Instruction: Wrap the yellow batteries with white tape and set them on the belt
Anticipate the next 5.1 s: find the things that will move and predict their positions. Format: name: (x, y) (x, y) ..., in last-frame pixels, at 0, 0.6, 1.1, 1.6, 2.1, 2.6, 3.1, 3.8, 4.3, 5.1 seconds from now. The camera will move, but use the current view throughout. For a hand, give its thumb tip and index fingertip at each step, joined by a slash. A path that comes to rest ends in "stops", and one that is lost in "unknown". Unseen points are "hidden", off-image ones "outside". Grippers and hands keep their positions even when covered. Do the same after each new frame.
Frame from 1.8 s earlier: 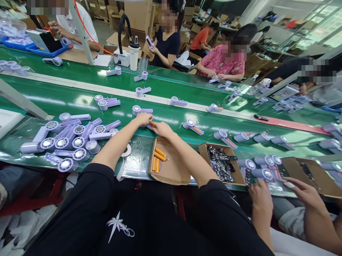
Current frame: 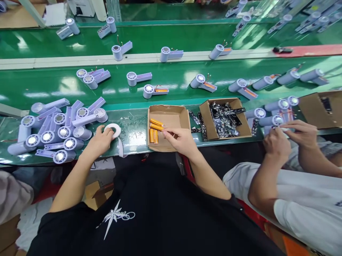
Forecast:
white tape roll: (113, 131) (114, 132) (128, 136) (138, 138) (139, 139) (142, 140) (141, 142) (148, 152) (163, 172) (138, 146)
yellow battery: (156, 127) (156, 127) (156, 127) (165, 132) (165, 129) (154, 127) (157, 126) (160, 150) (186, 122) (199, 133)
lavender handheld fan shell: (137, 78) (137, 78) (137, 78) (137, 78) (137, 78) (137, 78) (137, 78) (137, 78) (137, 78) (178, 66)
left hand: (109, 137)/(113, 134) (115, 142)/(120, 137) (124, 146)/(132, 143) (134, 148)/(141, 144) (136, 149)/(142, 145) (140, 149)/(145, 145) (140, 150)/(145, 147) (139, 153)/(146, 155) (155, 167)/(157, 163) (170, 81)/(171, 77)
right hand: (163, 133)/(160, 134) (140, 160)/(142, 162) (162, 140)/(157, 130) (169, 126)/(173, 131) (174, 128)/(170, 126) (156, 127)/(158, 126) (156, 124)/(154, 125) (156, 150)/(151, 145) (187, 122)/(186, 117) (197, 130)/(195, 126)

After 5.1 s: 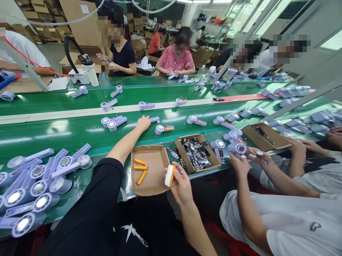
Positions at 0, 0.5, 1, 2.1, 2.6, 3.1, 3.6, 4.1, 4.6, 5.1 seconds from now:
white tape roll: (123, 191) (112, 178) (112, 178) (109, 175) (113, 182) (119, 184) (130, 193) (129, 189) (129, 183) (108, 180)
yellow battery: (170, 175) (156, 164) (141, 130) (175, 129) stops
yellow battery: (142, 178) (142, 178) (142, 178) (142, 178) (142, 178) (152, 171) (142, 182) (138, 182) (139, 178) (151, 171)
lavender handheld fan shell: (151, 119) (135, 134) (136, 134) (167, 127) stops
left hand: (150, 125)/(151, 122) (130, 140)/(133, 137) (136, 132)/(135, 131) (109, 186)/(112, 179) (108, 192)/(114, 187) (113, 195)/(120, 187) (119, 200)/(134, 196) (123, 194)/(134, 191) (127, 192)/(136, 187) (113, 191)/(117, 184)
right hand: (173, 170)/(173, 164) (158, 165)/(156, 157) (141, 133)/(139, 129) (152, 190)/(149, 189) (131, 212)/(134, 213) (148, 169)/(151, 164) (137, 190)/(135, 174) (136, 191)/(134, 172) (135, 182)/(136, 165) (152, 169)/(155, 155)

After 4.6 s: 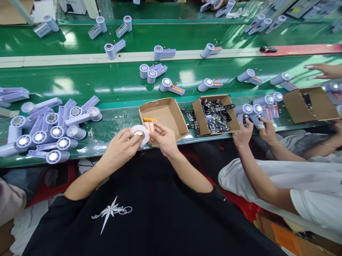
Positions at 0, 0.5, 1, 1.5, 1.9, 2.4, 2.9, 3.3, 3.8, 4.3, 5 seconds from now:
white tape roll: (139, 135) (119, 132) stops
yellow battery: (151, 130) (165, 124) (147, 142) (145, 142) (147, 142) (158, 146) (193, 124) (187, 129) (165, 118) (143, 79) (143, 86)
lavender handheld fan shell: (150, 69) (150, 69) (150, 69) (150, 69) (150, 69) (150, 69) (173, 62) (135, 88) (134, 83) (133, 86) (139, 87)
lavender handheld fan shell: (156, 73) (156, 73) (156, 73) (156, 73) (156, 73) (156, 73) (178, 66) (134, 96) (120, 113) stops
left hand: (138, 143)/(146, 139) (124, 142)/(127, 136) (147, 147)/(154, 144) (144, 143)/(143, 138) (139, 141)/(141, 142) (166, 134)/(164, 137) (170, 81)/(172, 70) (133, 98)/(130, 92) (124, 94)/(131, 92) (135, 83)/(135, 86) (140, 85)/(142, 86)
right hand: (147, 134)/(147, 120) (166, 122)/(169, 111) (154, 137)/(141, 133) (140, 150)/(139, 139) (146, 146)/(141, 140) (150, 156)/(151, 147) (177, 141)/(176, 128) (173, 143)/(170, 129) (162, 136)/(162, 122) (143, 91)/(144, 80) (145, 95)/(144, 88)

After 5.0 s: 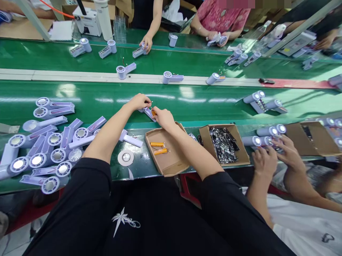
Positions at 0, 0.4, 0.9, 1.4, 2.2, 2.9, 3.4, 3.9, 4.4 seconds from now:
white tape roll: (126, 158) (126, 158) (128, 159) (134, 165) (133, 161) (144, 169) (144, 172) (125, 170) (125, 170)
yellow battery: (153, 112) (157, 113) (165, 115) (188, 135) stops
yellow battery: (157, 144) (157, 144) (157, 144) (157, 144) (165, 137) (157, 162) (155, 163) (179, 138) (163, 154)
lavender handheld fan shell: (148, 112) (148, 110) (155, 110) (190, 113) stops
left hand: (148, 107)/(148, 107) (150, 106)/(151, 106) (135, 150)/(137, 145) (131, 173)/(134, 170) (127, 170)/(136, 167) (130, 174)/(147, 174) (131, 174)/(148, 174) (128, 158)/(129, 149) (126, 135)/(125, 134)
right hand: (152, 117)/(151, 110) (149, 118)/(150, 113) (162, 123)/(157, 116) (142, 188)/(146, 188) (164, 140)/(159, 126) (156, 173)/(146, 157) (151, 175)/(146, 156) (179, 140)/(178, 125) (170, 146)/(167, 141)

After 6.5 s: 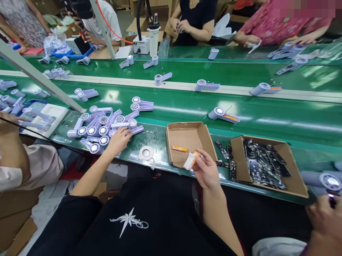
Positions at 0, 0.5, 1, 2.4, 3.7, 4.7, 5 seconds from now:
white tape roll: (146, 153) (146, 153) (146, 153) (146, 152) (159, 150) (143, 150) (143, 150)
yellow battery: (193, 159) (210, 163) (196, 135) hidden hidden hidden hidden
yellow battery: (180, 149) (180, 149) (180, 149) (180, 149) (188, 149) (217, 145) (213, 126)
lavender handheld fan shell: (141, 107) (147, 109) (167, 117) (222, 104) stops
lavender handheld fan shell: (142, 102) (144, 102) (155, 104) (155, 104) (155, 104) (155, 104) (172, 104)
left hand: (130, 139)/(135, 135) (145, 111)/(145, 112) (160, 116)/(164, 119) (144, 156)/(145, 151) (150, 154)/(163, 157) (153, 140)/(154, 138) (170, 109)/(172, 108)
right hand: (195, 157)/(196, 150) (212, 160)/(213, 156) (195, 135)/(199, 126) (186, 129)/(187, 128) (182, 155)/(187, 149) (214, 147)/(224, 136) (209, 130)/(221, 121)

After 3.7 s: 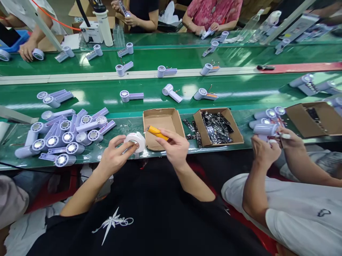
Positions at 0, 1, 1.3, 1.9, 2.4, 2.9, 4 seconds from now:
white tape roll: (135, 142) (121, 148) stops
yellow battery: (158, 133) (181, 123) (175, 107) (152, 92) (154, 92) (155, 97) (160, 95)
lavender handheld fan shell: (130, 96) (130, 96) (141, 96) (145, 101) (150, 101) (150, 100) (157, 95)
left hand: (127, 148)/(139, 148) (128, 134)/(130, 132) (139, 101)/(141, 99) (142, 99)/(144, 99) (144, 103)/(146, 104) (149, 96)/(149, 97) (156, 90)/(154, 93)
right hand: (154, 140)/(157, 133) (179, 126)/(186, 114) (172, 111)/(180, 102) (151, 97)/(150, 92) (154, 98)/(153, 91) (155, 102)/(152, 97) (155, 99)/(155, 96)

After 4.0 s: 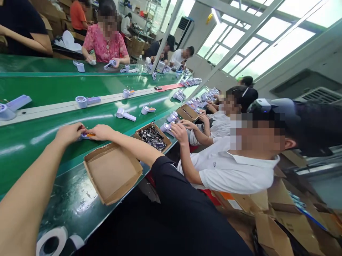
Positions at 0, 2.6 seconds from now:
yellow battery: (90, 134) (102, 140)
lavender handheld fan shell: (85, 134) (96, 139)

